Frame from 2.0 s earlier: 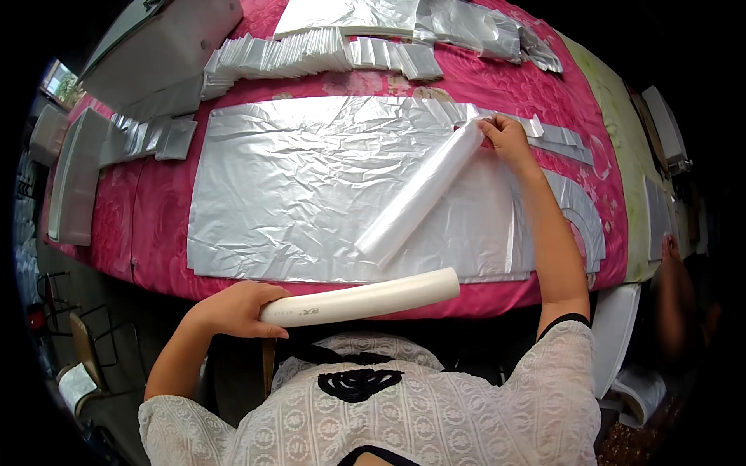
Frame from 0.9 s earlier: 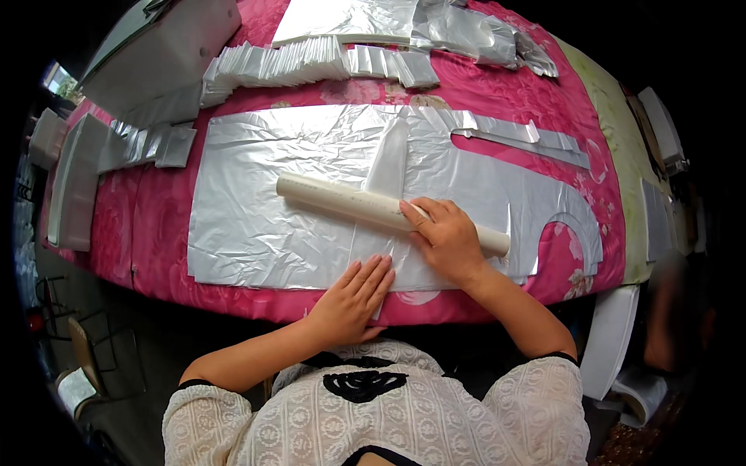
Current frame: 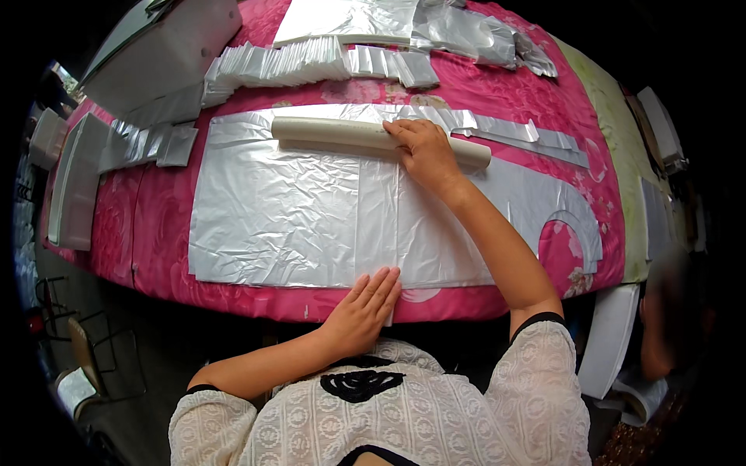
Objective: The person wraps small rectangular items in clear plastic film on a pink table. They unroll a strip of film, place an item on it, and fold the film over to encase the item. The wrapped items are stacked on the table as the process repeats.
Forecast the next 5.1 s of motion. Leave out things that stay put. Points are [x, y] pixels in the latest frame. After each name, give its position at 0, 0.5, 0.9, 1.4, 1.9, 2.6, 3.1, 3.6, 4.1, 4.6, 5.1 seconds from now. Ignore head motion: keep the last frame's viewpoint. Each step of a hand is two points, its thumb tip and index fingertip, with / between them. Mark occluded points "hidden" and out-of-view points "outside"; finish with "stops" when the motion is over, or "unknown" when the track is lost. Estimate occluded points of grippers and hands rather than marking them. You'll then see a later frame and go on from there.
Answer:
translucent plastic apron: [378, 216] [375, 223] [374, 244] [375, 199] [377, 201] [379, 224] [378, 225] [373, 212] [383, 215] [381, 208] [384, 208]
left hand: [379, 320]/[396, 284] [352, 327]/[364, 317] [349, 275]/[372, 248] [360, 230]/[352, 191] [377, 263]/[372, 215] [368, 265]/[371, 245] [357, 245]/[359, 217] [360, 216]/[337, 184] [393, 235]/[376, 186] [398, 233]/[368, 178] [399, 242]/[374, 182]
right hand: [400, 150]/[387, 127] [397, 273]/[376, 256] [395, 260]/[383, 248] [389, 215]/[393, 229] [391, 232]/[379, 198] [402, 226]/[384, 221] [396, 231]/[392, 228] [384, 205]/[394, 222] [383, 201]/[396, 221] [386, 209]/[393, 218] [387, 221]/[397, 218]

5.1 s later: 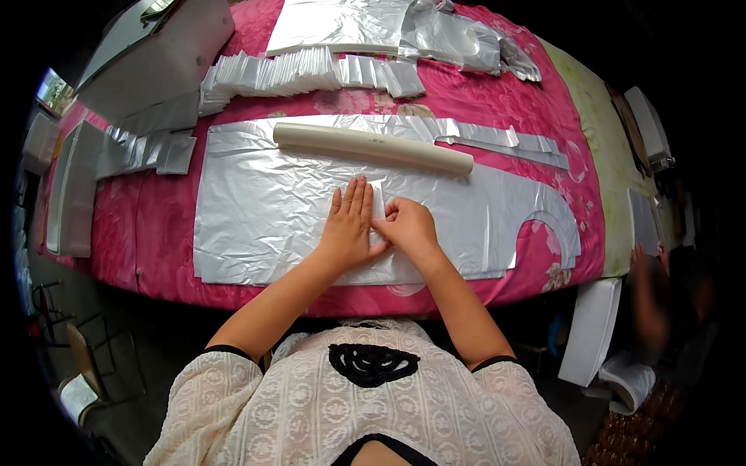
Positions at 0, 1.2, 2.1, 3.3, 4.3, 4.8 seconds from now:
white plastic pipe: [374, 146] [374, 146] [386, 165] [416, 217] [421, 227] [425, 227]
translucent plastic apron: [375, 210] [303, 265] hidden hidden hidden hidden
translucent plastic apron: [321, 200] [321, 200] [321, 200] [373, 197] [340, 204] [365, 199]
left hand: [389, 241]/[366, 186] [296, 282]/[292, 259] [325, 264]/[333, 239] [434, 282]/[430, 234] [233, 212]/[233, 202] [409, 247]/[407, 208]
right hand: [378, 222]/[387, 219] [326, 251]/[325, 246] [425, 202]/[428, 170] [555, 212]/[559, 211] [414, 317]/[430, 308] [419, 311]/[433, 310]

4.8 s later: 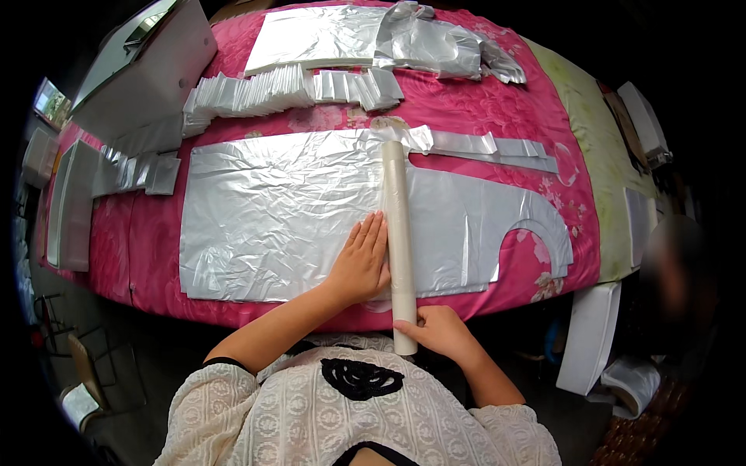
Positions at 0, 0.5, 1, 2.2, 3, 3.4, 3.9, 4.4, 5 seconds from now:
white plastic pipe: [400, 242] [398, 243] [398, 243] [398, 243] [231, 245] [213, 245] [270, 210] [292, 269] [288, 294]
translucent plastic apron: [338, 216] [330, 217] [314, 215] [305, 217] [240, 222] [221, 214] [292, 175] [314, 236] [324, 241]
left hand: [386, 262]/[383, 223] [384, 265]/[379, 225] [370, 234]/[334, 176] [274, 255]/[247, 218] [224, 319]/[201, 293] [235, 336]/[221, 312] [272, 331]/[292, 307] [278, 318]/[288, 321] [277, 348]/[283, 342]
right hand: [396, 327]/[413, 325] [461, 111]/[449, 112] [362, 191]/[361, 123] [432, 234]/[436, 198] [245, 269]/[225, 241] [198, 248]/[205, 199] [245, 188]/[261, 166] [312, 183]/[322, 179] [355, 166]/[361, 174]

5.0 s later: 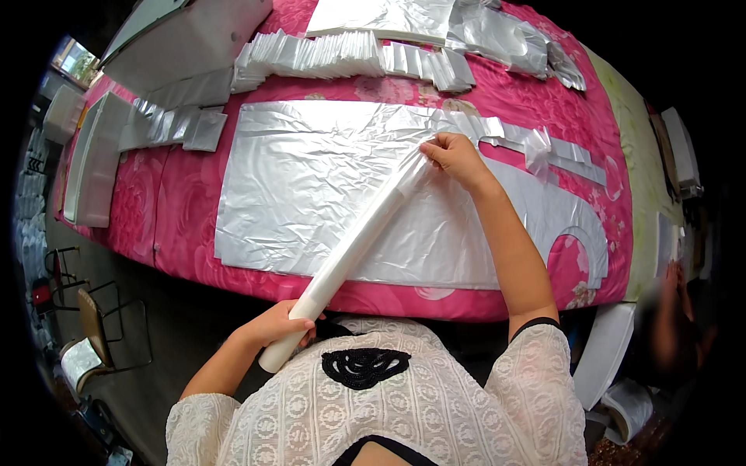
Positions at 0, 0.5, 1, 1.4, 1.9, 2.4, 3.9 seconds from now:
white plastic pipe: [335, 270] [361, 278] [398, 219] [406, 218] [420, 222] [424, 138] [424, 136]
translucent plastic apron: [373, 218] [416, 197] [403, 195] [399, 193] [399, 196] [395, 207] [400, 197]
left hand: [317, 327]/[321, 319] [302, 303]/[314, 276] [390, 308]/[403, 256] [396, 318]/[406, 261] [399, 318]/[407, 263] [387, 319]/[401, 279] [405, 260]/[398, 207]
right hand: [421, 146]/[424, 155] [464, 128]/[465, 132] [428, 124]/[430, 126] [410, 230]/[407, 199] [430, 233]/[422, 202] [418, 172]/[414, 145] [408, 213]/[411, 221]

